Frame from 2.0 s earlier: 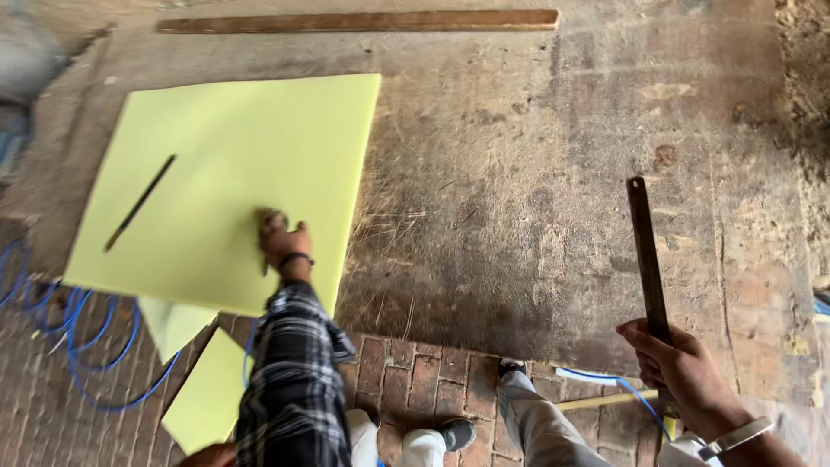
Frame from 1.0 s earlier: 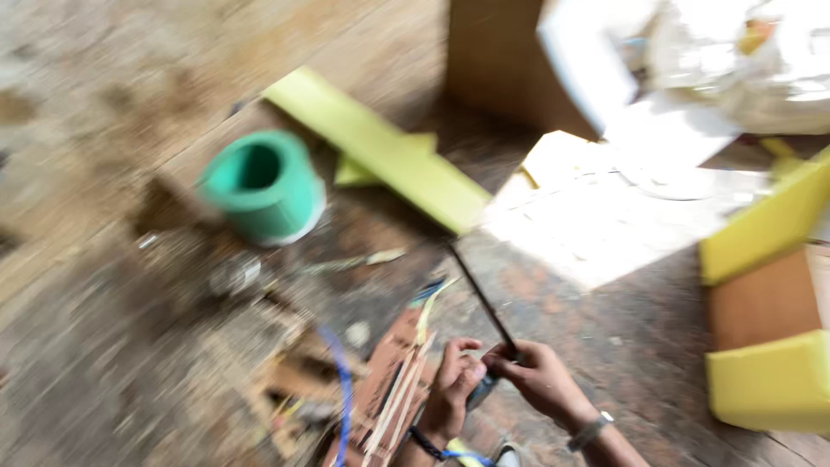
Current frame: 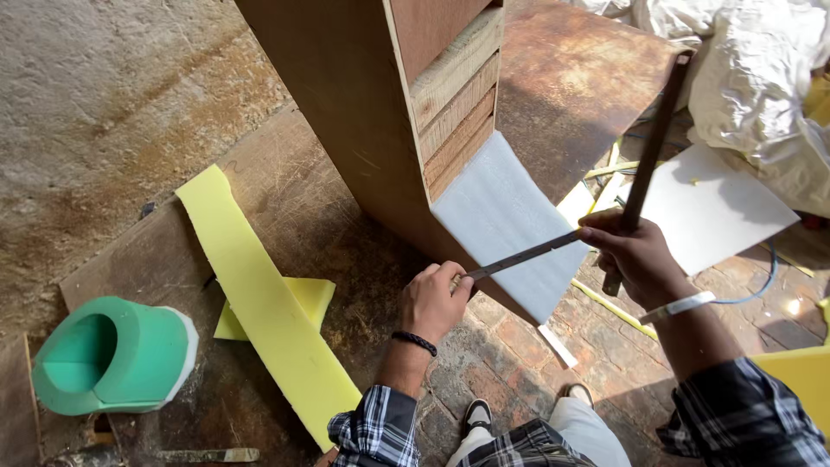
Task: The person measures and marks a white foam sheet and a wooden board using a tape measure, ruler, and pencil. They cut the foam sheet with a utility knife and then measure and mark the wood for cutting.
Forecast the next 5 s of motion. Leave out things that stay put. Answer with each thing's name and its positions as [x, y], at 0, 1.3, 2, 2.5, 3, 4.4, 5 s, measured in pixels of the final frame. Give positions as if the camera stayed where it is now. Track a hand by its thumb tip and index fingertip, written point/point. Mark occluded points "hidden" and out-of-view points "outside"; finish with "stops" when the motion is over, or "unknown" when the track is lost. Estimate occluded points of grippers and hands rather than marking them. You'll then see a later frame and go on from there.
long dark hacksaw blade: [645, 175] [515, 118] [550, 188] [519, 227] [517, 218] [524, 227] [635, 283]
small tape measure: [454, 284] [410, 261] [424, 244] [420, 242] [420, 238] [428, 239] [508, 305]
left hand: [469, 279]/[460, 275] [419, 243]/[411, 243] [430, 240]/[428, 230] [429, 237]/[426, 225] [430, 235]/[427, 222] [432, 235]/[431, 224] [511, 294]/[509, 287]
right hand: [586, 233]/[584, 229] [503, 145]/[507, 142] [549, 208]/[540, 205] [531, 238]/[527, 228] [524, 226]/[513, 216] [520, 230]/[511, 222] [617, 276]/[603, 264]

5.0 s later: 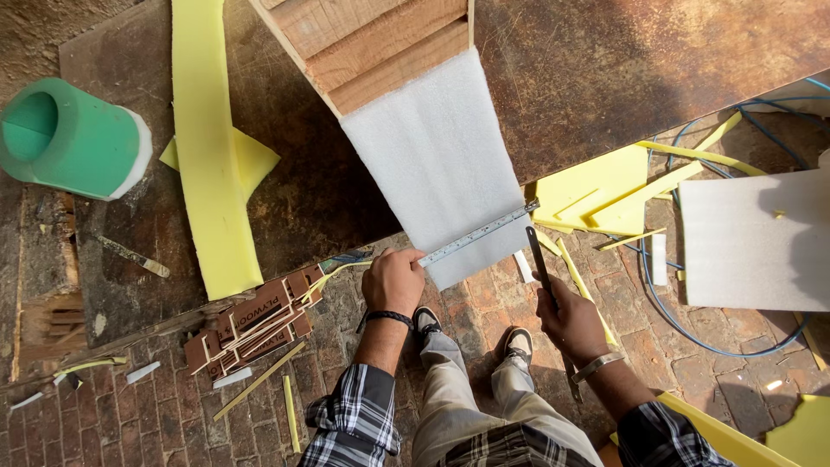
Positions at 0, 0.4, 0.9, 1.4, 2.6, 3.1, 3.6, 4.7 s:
long dark hacksaw blade: [552, 305] [543, 297] [527, 300] [520, 294] [551, 273] [511, 227] [517, 223] [535, 283]
small tape measure: [407, 267] [410, 272] [415, 277] [412, 275] [421, 278] [426, 271] stops
left hand: [415, 259]/[419, 250] [421, 271]/[423, 263] [423, 274]/[428, 264] [421, 275]/[425, 263] [436, 273]/[432, 269] [438, 264]/[434, 261] stops
right hand: [538, 289]/[536, 269] [536, 302]/[532, 283] [522, 307]/[522, 285] [516, 304]/[514, 279] [528, 280]/[543, 249] [502, 235]/[504, 230] [502, 232]/[505, 229] [528, 281]/[523, 267]

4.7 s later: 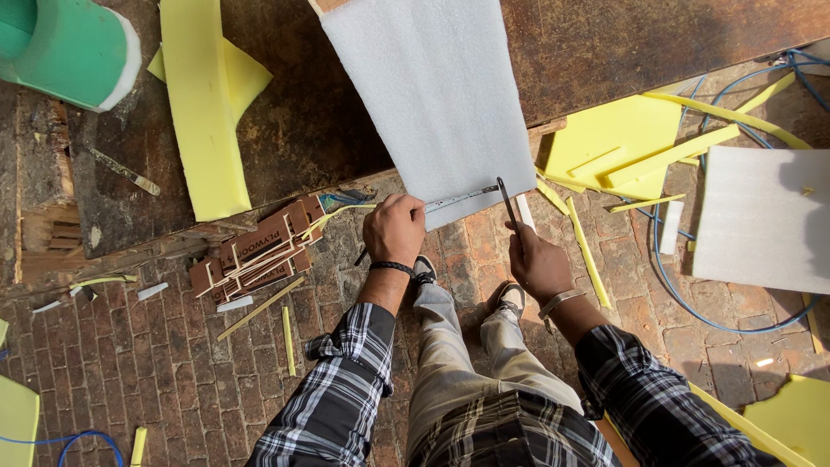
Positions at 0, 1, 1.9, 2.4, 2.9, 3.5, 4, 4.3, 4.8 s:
long dark hacksaw blade: [520, 240] [516, 234] [478, 256] [475, 257] [486, 248] [485, 178] [468, 108] [467, 107] [467, 114]
small tape measure: [409, 214] [409, 211] [408, 223] [406, 226] [324, 95] [321, 80] [319, 76] stops
left hand: [418, 208]/[417, 208] [420, 211]/[420, 211] [420, 216]/[420, 215] [416, 217]/[416, 215] [339, 82]/[338, 82] [340, 72]/[337, 67] stops
right hand: [513, 237]/[510, 222] [515, 246]/[516, 235] [477, 267]/[477, 250] [475, 273]/[475, 258] [476, 246]/[473, 228] [475, 168]/[472, 151] [457, 93]/[460, 86] [458, 94]/[461, 91] [460, 102]/[463, 99]

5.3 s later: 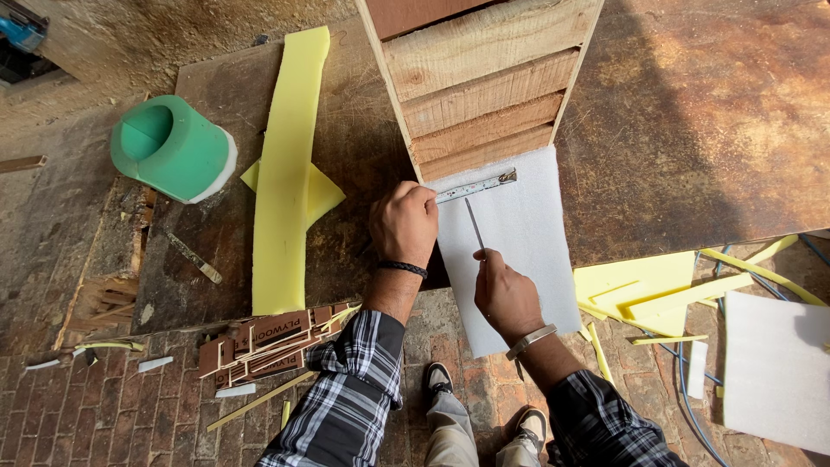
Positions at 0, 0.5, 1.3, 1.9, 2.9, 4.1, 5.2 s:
long dark hacksaw blade: [490, 272] [491, 276] [499, 268] [513, 286] [541, 259] [549, 302] [491, 263]
small tape measure: [418, 206] [416, 208] [372, 237] [360, 251] stops
left hand: [430, 200]/[430, 199] [429, 200]/[430, 201] [375, 233]/[374, 230] [412, 229]/[416, 231] [512, 229]/[513, 191] [518, 221]/[520, 184] [464, 221]/[455, 185]
right hand: [482, 266]/[484, 258] [486, 266]/[488, 260] [479, 275]/[496, 244] [496, 278]/[500, 261] [550, 314]/[549, 299] [556, 346]/[557, 343] [501, 318]/[502, 310]

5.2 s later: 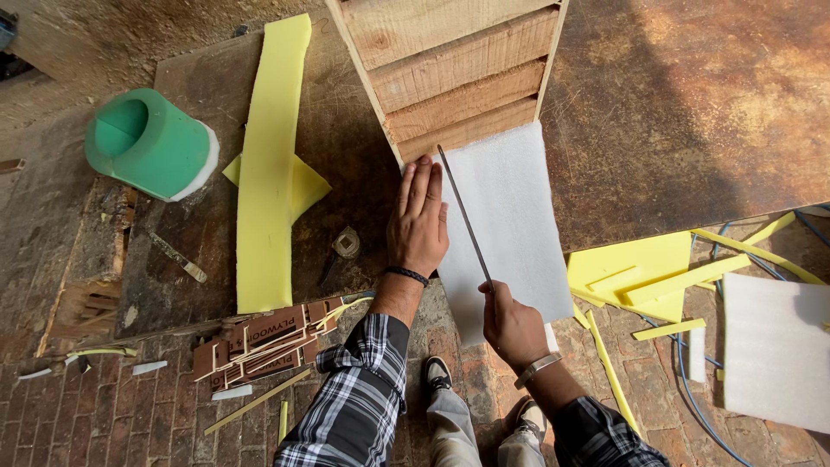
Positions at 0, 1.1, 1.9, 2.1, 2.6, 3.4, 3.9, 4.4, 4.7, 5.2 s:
long dark hacksaw blade: [475, 243] [474, 244] [482, 248] [491, 297] [490, 294] [544, 420] [544, 70] [529, 79] [529, 82] [488, 74]
white foam strip: hidden hidden hidden hidden [489, 229] [489, 229] [489, 229] [508, 238] [506, 233] [498, 242]
left hand: [445, 200]/[434, 163] [440, 203]/[442, 165] [440, 202]/[441, 163] [445, 200]/[442, 161] [472, 299]/[450, 254] [471, 304]/[450, 257] [493, 187]/[482, 122] [478, 167]/[471, 130] [477, 164]/[472, 134] [465, 176]/[473, 156]
right hand: [487, 297]/[488, 289] [484, 294]/[486, 287] [488, 302]/[489, 297] [494, 336]/[497, 331] [498, 343]/[499, 334] [556, 459]/[556, 446] [531, 169]/[528, 163] [523, 159]/[520, 158] [520, 153]/[516, 155] [500, 149]/[496, 144]

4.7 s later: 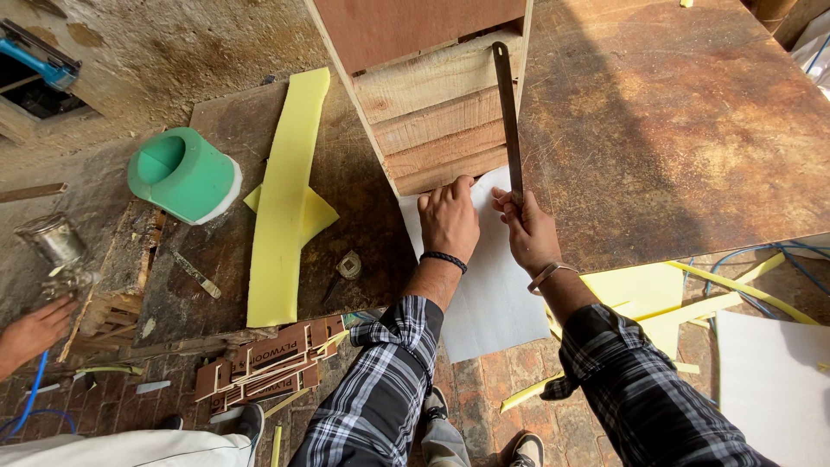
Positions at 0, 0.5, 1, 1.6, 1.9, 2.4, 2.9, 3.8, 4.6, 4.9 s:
long dark hacksaw blade: [514, 143] [480, 136] [443, 193] [441, 239] [453, 415] outside [669, 345] [568, 197] [515, 294] [525, 297]
white foam strip: [486, 266] [479, 273] [461, 276] [450, 295] [476, 345] outside [514, 419] [312, 427] stops
left hand: [471, 207]/[466, 182] [461, 216]/[468, 200] [430, 204]/[384, 192] [435, 222]/[389, 209] [433, 307]/[409, 288] [497, 397]/[486, 366] [458, 418]/[446, 407] [457, 259]/[438, 219] [463, 278]/[482, 293] [447, 279]/[479, 297]
right hand: [507, 200]/[504, 201] [488, 196]/[486, 191] [474, 215]/[482, 189] [483, 250]/[485, 233] [514, 379]/[502, 360] outside [612, 416]/[635, 378] [517, 241]/[502, 229] [517, 294]/[483, 267] [514, 304]/[484, 271]

